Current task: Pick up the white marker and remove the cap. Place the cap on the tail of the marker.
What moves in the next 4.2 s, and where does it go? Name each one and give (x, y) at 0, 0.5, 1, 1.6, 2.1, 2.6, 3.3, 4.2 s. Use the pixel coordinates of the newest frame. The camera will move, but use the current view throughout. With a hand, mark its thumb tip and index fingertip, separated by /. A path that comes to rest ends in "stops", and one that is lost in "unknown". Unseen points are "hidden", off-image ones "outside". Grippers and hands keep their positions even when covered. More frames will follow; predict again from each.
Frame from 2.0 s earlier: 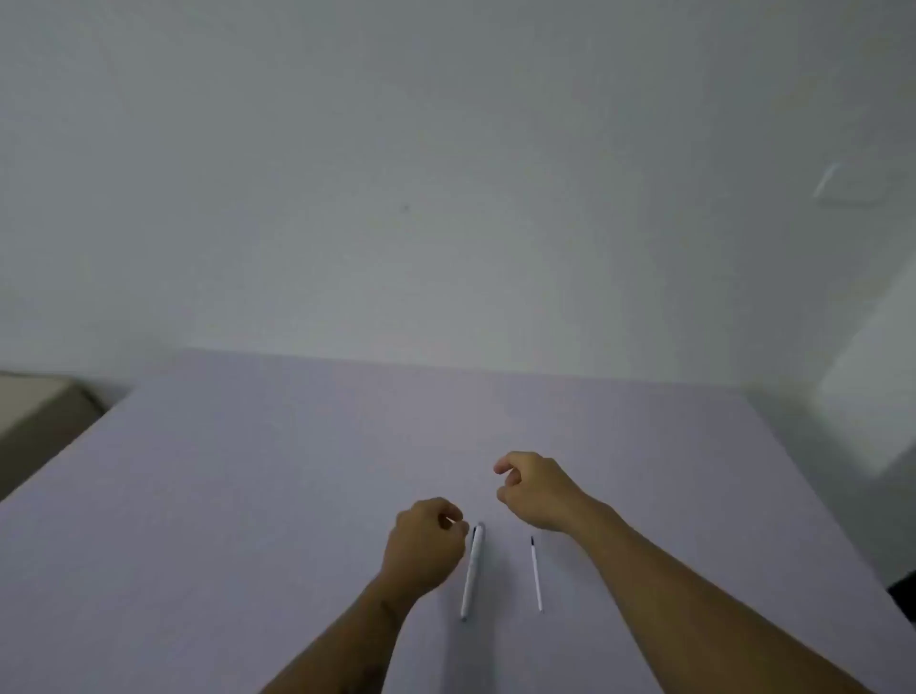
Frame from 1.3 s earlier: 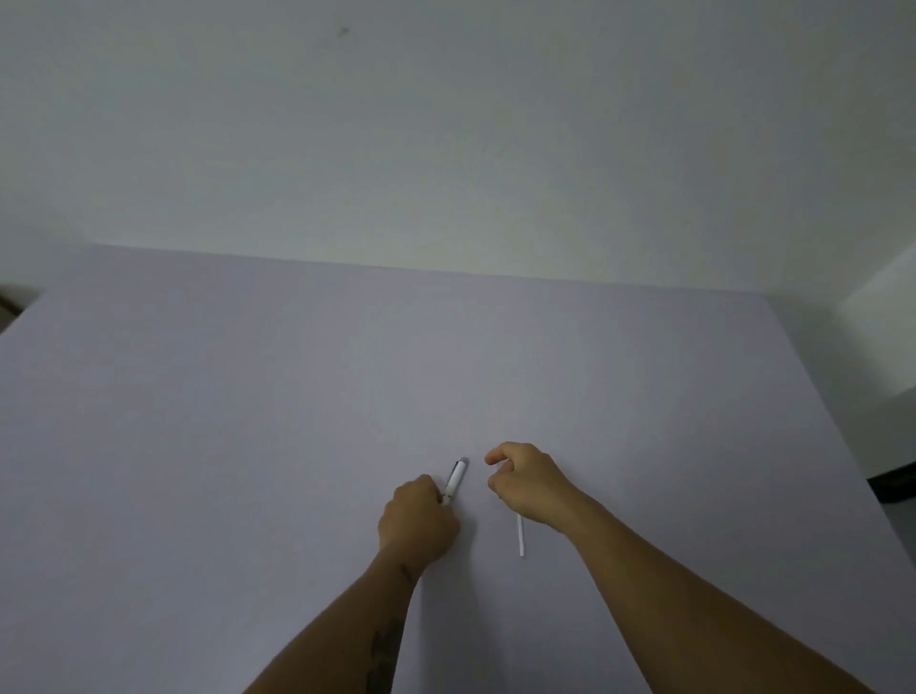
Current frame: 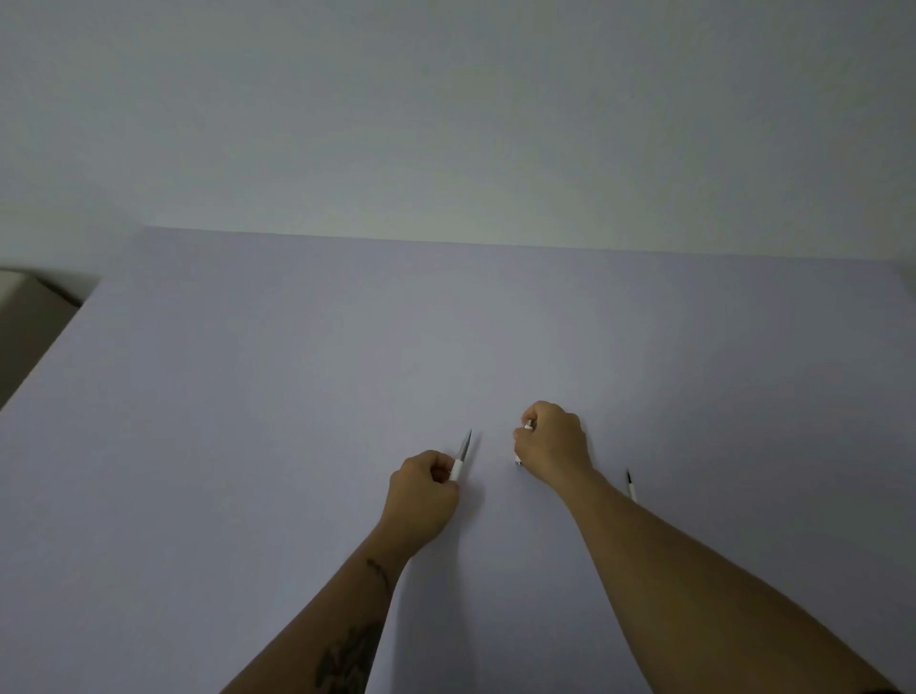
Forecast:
white pen barrel: (454, 475) (476, 481) (596, 513) (612, 513) (561, 521) (525, 542) (512, 517) (498, 534)
silver conical pen tip: (465, 446) (493, 450) (612, 489) (632, 485) (590, 493) (574, 495) (550, 469) (540, 484)
left hand: (449, 483)/(462, 475) (479, 494)/(481, 479) (586, 517)/(600, 514) (584, 514)/(607, 516) (545, 516)/(565, 525) (536, 523)/(554, 531) (521, 504)/(532, 500) (509, 515)/(519, 518)
right hand: (526, 433)/(525, 428) (529, 452)/(518, 456) (620, 475)/(610, 486) (620, 489)/(613, 493) (580, 489)/(573, 493) (573, 492)/(560, 493) (546, 463)/(538, 470) (544, 483)/(527, 478)

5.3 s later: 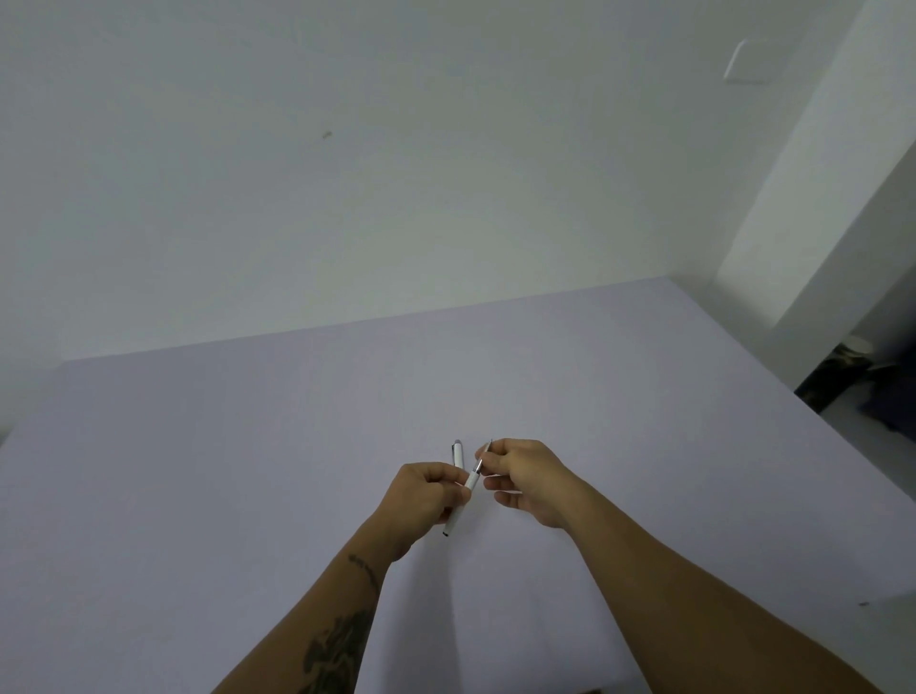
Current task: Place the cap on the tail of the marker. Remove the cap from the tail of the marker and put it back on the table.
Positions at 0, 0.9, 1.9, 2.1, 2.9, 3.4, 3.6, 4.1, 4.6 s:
white pen barrel: (459, 504) (453, 501) (450, 497) (450, 493) (447, 491) (448, 493) (445, 492) (449, 493) (456, 492)
silver conical pen tip: (482, 458) (478, 455) (474, 453) (476, 449) (472, 448) (493, 421) (494, 443) (478, 444) (481, 452)
left hand: (466, 493)/(471, 485) (458, 492)/(468, 487) (449, 486)/(467, 484) (450, 481)/(465, 480) (448, 482)/(463, 479) (450, 487)/(459, 481) (446, 486)/(453, 480) (445, 485)/(458, 482) (453, 487)/(468, 479)
right hand: (485, 459)/(474, 460) (474, 459)/(469, 457) (474, 455)/(465, 451) (471, 448)/(465, 453) (470, 452)/(462, 454) (494, 419)/(487, 425) (496, 445)/(497, 459) (484, 458)/(492, 454) (482, 459)/(475, 462)

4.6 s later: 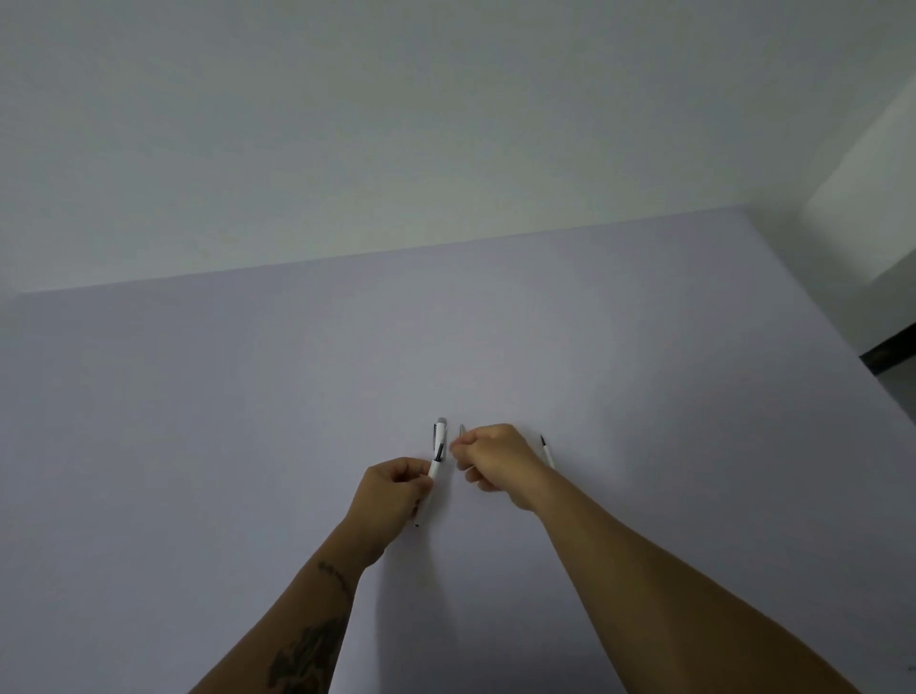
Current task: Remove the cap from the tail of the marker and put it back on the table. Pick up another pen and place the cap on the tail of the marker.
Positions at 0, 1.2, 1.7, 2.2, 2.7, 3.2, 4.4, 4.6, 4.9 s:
white pen barrel: (426, 492) (419, 505) (446, 484) (447, 484) (444, 480) (424, 494) (401, 498) (402, 502) (392, 511)
silver conical pen tip: (462, 432) (462, 432) (462, 432) (462, 432) (462, 432) hidden (439, 414) (418, 409) (413, 421)
clear ink refill with black and yellow band: (439, 454) (487, 475) (486, 482) stops
white ink refill with black tip: (548, 454) (548, 454) (544, 460) (491, 439) (467, 443) (440, 448) (402, 446) (405, 451) (401, 461)
left hand: (424, 485)/(442, 478) (420, 489)/(430, 488) (438, 490)/(450, 488) (443, 495)/(452, 490) (440, 488)/(451, 486) (427, 485)/(435, 478) (402, 491)/(405, 484) (399, 496)/(408, 485) (392, 504)/(401, 496)
right hand: (462, 452)/(453, 457) (489, 471)/(492, 463) (553, 483)/(556, 468) (500, 438)/(492, 447) (474, 442)/(465, 449) (440, 450)/(435, 449) (450, 409)/(454, 421) (427, 403)/(417, 413) (423, 414)/(413, 423)

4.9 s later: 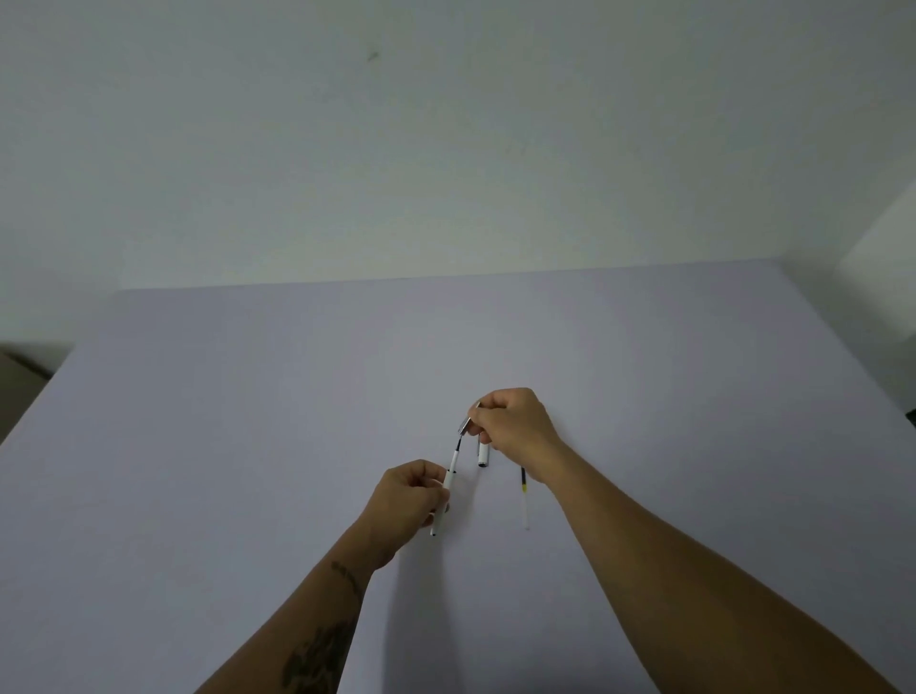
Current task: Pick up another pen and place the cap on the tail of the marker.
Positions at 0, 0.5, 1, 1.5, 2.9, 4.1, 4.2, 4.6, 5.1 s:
white pen barrel: (442, 502) (428, 509) (431, 484) (429, 487) (426, 517) (441, 508) (443, 507) (446, 507) (437, 508)
silver conical pen tip: (468, 421) (460, 438) (449, 460) (449, 467) (455, 466) (454, 450) (454, 450) (457, 450) (451, 454)
left hand: (442, 496)/(452, 488) (429, 502)/(440, 496) (425, 491)/(438, 488) (421, 496)/(436, 491) (428, 507)/(441, 503) (444, 499)/(450, 492) (447, 499)/(453, 492) (449, 498)/(456, 488) (441, 500)/(448, 491)
right hand: (478, 415)/(468, 422) (472, 430)/(459, 435) (463, 451)/(451, 459) (458, 457)/(452, 460) (463, 465)/(448, 464) (459, 449)/(445, 448) (459, 447)/(447, 451) (457, 445)/(449, 450) (452, 447)/(439, 451)

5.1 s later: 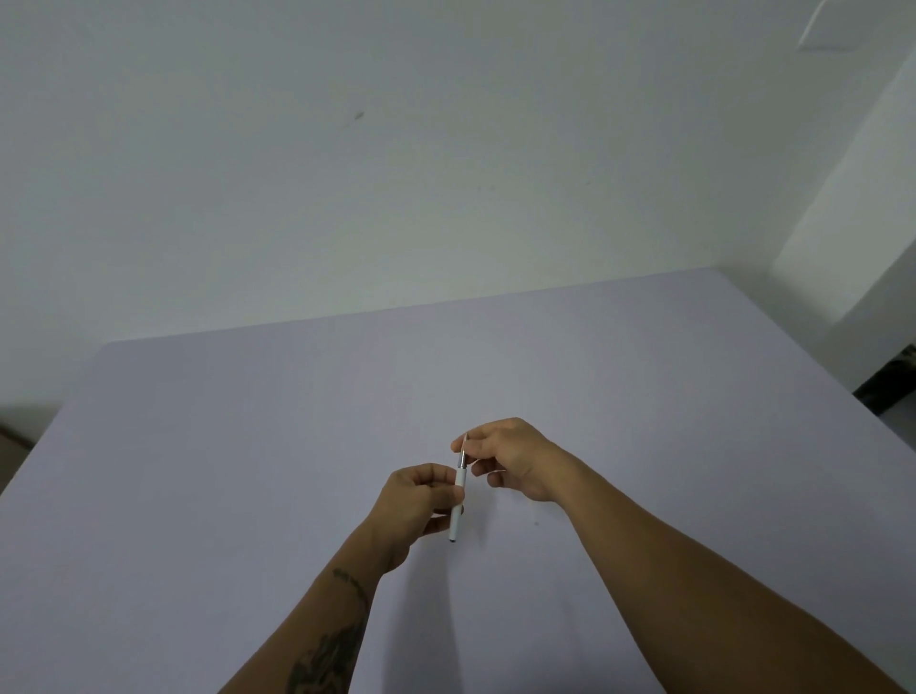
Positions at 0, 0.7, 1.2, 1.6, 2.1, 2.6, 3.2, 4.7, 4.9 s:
white pen barrel: (457, 505) (459, 500) (460, 501) (457, 502) (467, 505) (476, 504) (470, 505) (466, 486) (460, 485)
silver conical pen tip: (464, 454) (468, 447) (471, 451) (468, 450) (478, 454) (491, 453) (484, 457) (483, 442) (470, 442)
left hand: (459, 497)/(465, 488) (461, 490)/(466, 483) (463, 492)/(468, 485) (460, 493)/(466, 487) (469, 495)/(474, 488) (480, 493)/(486, 485) (473, 494)/(478, 487) (467, 475)/(475, 475) (460, 473)/(467, 472)
right hand: (464, 447)/(453, 452) (459, 447)/(467, 454) (463, 446)/(470, 455) (463, 449)/(465, 455) (470, 451)/(477, 461) (485, 452)/(489, 460) (476, 451)/(484, 462) (470, 443)/(489, 450) (493, 430)/(494, 432)

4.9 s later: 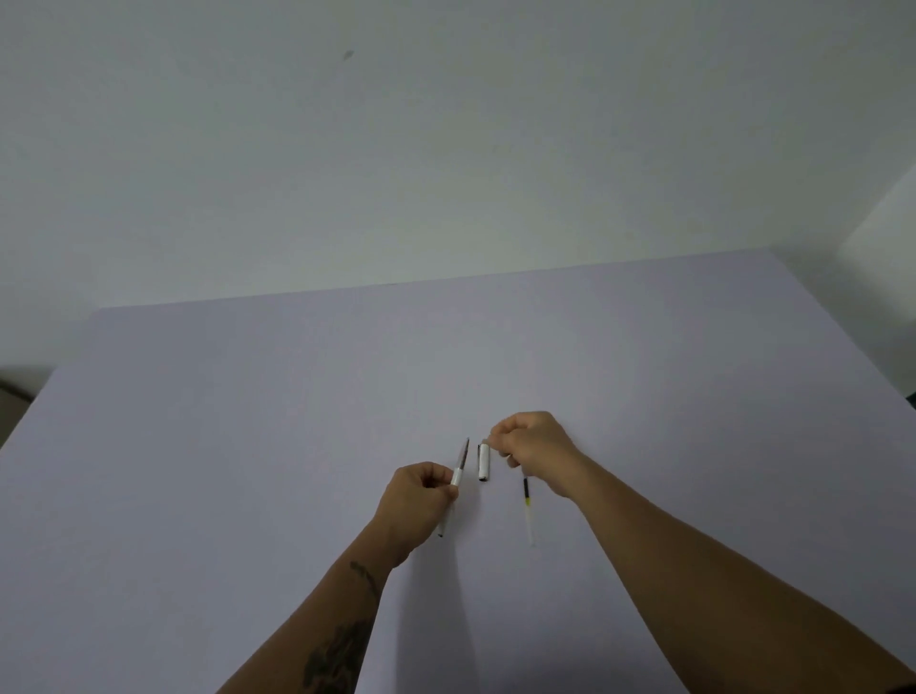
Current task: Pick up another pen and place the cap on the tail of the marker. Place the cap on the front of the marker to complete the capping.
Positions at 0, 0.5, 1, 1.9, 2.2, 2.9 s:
white pen barrel: (449, 502) (438, 517) (437, 521) (447, 520) (450, 517) (498, 523)
white pen cap with clip: (484, 461) (483, 453) (470, 438) (466, 455) (469, 453) (491, 465)
silver conical pen tip: (464, 454) (449, 468) (449, 471) hidden hidden hidden
left hand: (451, 489)/(458, 488) (439, 503)/(449, 502) (440, 509)/(448, 506) (447, 510)/(455, 508) (453, 503)/(457, 496) (449, 538)/(423, 474)
right hand: (491, 441)/(493, 443) (478, 464)/(494, 441) (484, 444)/(478, 437) (468, 473)/(461, 470) (472, 467)/(464, 470) (494, 484)/(493, 467)

